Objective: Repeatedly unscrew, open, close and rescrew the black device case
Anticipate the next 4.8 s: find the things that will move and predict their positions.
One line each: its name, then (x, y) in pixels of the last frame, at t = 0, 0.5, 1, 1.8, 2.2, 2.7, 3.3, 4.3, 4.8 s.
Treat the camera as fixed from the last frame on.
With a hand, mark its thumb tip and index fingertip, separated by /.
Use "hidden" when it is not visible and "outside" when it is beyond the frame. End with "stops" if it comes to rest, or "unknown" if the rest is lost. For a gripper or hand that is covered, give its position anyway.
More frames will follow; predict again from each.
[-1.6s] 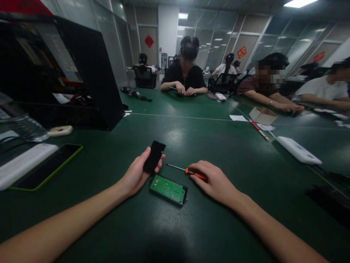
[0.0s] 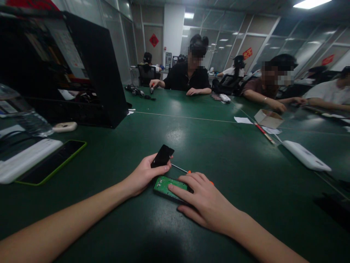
black case with green circuit board: (171, 189) (171, 189) (172, 190) (262, 144) (306, 172) (308, 176) stops
flat black case lid: (162, 158) (162, 157) (160, 158) (163, 159) (167, 160) (182, 190) (291, 150) (306, 169) (301, 166)
left hand: (172, 166)/(172, 160) (170, 160)/(171, 161) (161, 149)/(170, 155) (168, 161)/(172, 160) (169, 165)/(169, 162) (173, 189)/(179, 191) (173, 181)/(182, 173) (173, 186)/(184, 185) (174, 187)/(185, 187)
right hand: (180, 208)/(168, 188) (173, 208)/(163, 184) (171, 207)/(162, 185) (259, 149)/(265, 133) (290, 160)/(296, 151) (190, 189)/(177, 174) (289, 153)/(293, 147) (309, 168)/(308, 169) (302, 170)/(303, 164)

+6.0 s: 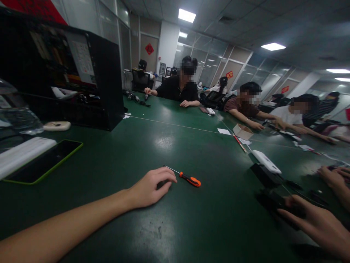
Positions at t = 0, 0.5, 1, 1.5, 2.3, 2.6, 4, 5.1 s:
orange and black screwdriver: (186, 178) (186, 178) (194, 166) (206, 168) (202, 172) (196, 183) (193, 158) (193, 161)
black case with green circuit board: (282, 206) (172, 187) stops
flat black case lid: (283, 201) (171, 183) stops
left hand: (171, 183)/(178, 183) (173, 191)/(179, 176) (173, 192)/(178, 177) (173, 192)/(178, 177) (174, 191)/(180, 177) (175, 191)/(181, 178) (173, 194)/(179, 177) (173, 194)/(178, 177)
right hand: (273, 207)/(278, 209) (180, 183)/(182, 179) (194, 167)/(195, 159) (206, 170)/(218, 155) (201, 177)/(215, 159) (194, 188)/(194, 176) (187, 167)/(195, 142) (185, 170)/(203, 148)

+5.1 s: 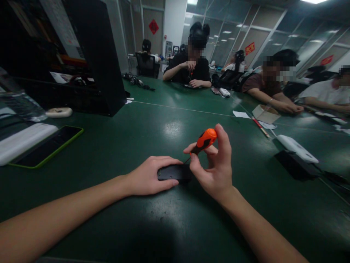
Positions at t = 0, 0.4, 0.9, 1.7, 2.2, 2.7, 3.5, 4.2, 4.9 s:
orange and black screwdriver: (201, 145) (201, 147) (205, 149) (188, 159) (182, 157) (177, 161) (182, 165) (237, 152) (222, 153)
black case with green circuit board: (175, 177) (176, 178) (176, 177) (183, 176) (185, 177) (183, 178) (186, 177) (177, 178) (173, 177)
left hand: (177, 183)/(184, 165) (179, 183)/(185, 165) (177, 183)/(184, 167) (176, 174)/(183, 178) (177, 173)/(181, 179) (175, 173)/(180, 179) (176, 175)/(181, 179) (177, 181)/(182, 165) (178, 181)/(183, 165)
right hand: (191, 157)/(216, 125) (190, 157)/(219, 126) (195, 161)/(229, 125) (181, 175)/(196, 135) (177, 175)/(178, 149) (175, 178)/(172, 152) (180, 179)/(186, 150) (238, 141)/(255, 125) (221, 147)/(230, 141)

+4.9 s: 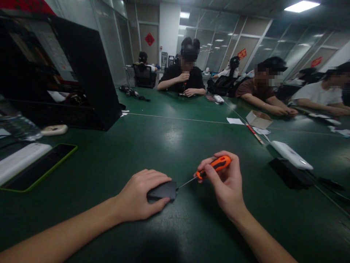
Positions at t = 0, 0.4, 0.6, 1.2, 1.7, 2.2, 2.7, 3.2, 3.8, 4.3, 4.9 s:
orange and black screwdriver: (207, 170) (207, 186) (208, 191) (207, 193) (200, 188) (191, 175) (191, 181) (186, 182) (179, 181) (177, 177) (176, 174)
flat black case lid: (162, 190) (162, 191) (162, 190) (162, 190) (162, 190) (161, 190) (161, 190) (160, 191) (159, 189) (160, 187) (159, 182)
left hand: (168, 198)/(173, 181) (169, 204)/(172, 186) (170, 204)/(172, 186) (170, 203)/(172, 186) (171, 204)/(172, 184) (171, 205)/(172, 185) (170, 203)/(171, 184) (169, 202)/(171, 183) (168, 200)/(171, 180) (162, 199)/(169, 175) (159, 193)/(164, 173)
right hand: (206, 164)/(215, 157) (202, 192)/(204, 185) (210, 194)/(205, 196) (203, 194)/(207, 209) (201, 190)/(200, 187) (182, 185)/(193, 175) (179, 189)/(191, 180) (174, 188)/(188, 184) (176, 183)/(177, 176) (179, 177)/(175, 173) (179, 174)/(175, 173)

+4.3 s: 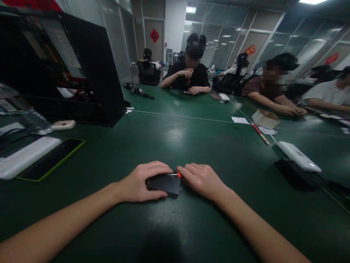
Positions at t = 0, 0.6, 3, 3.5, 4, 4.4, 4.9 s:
black case with green circuit board: (166, 190) (166, 186) (164, 179) stops
flat black case lid: (164, 183) (162, 179) (151, 146) stops
left hand: (165, 195)/(172, 172) (162, 189)/(167, 170) (145, 141)/(156, 150) stops

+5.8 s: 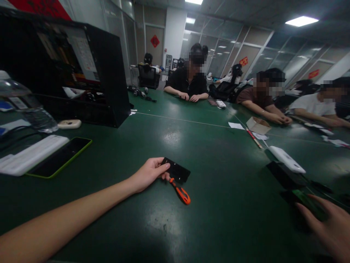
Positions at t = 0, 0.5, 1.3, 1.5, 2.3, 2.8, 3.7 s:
flat black case lid: (176, 170) (176, 173) (311, 202) (310, 205) (308, 201) (307, 200) (303, 195)
left hand: (174, 164)/(173, 169) (174, 175)/(178, 173) (174, 176)/(177, 172) (174, 176)/(177, 173) (173, 177)/(177, 175) stops
right hand: (293, 197)/(301, 198) (180, 173)/(172, 167) (305, 207)/(305, 199) (309, 209)/(308, 202) unknown

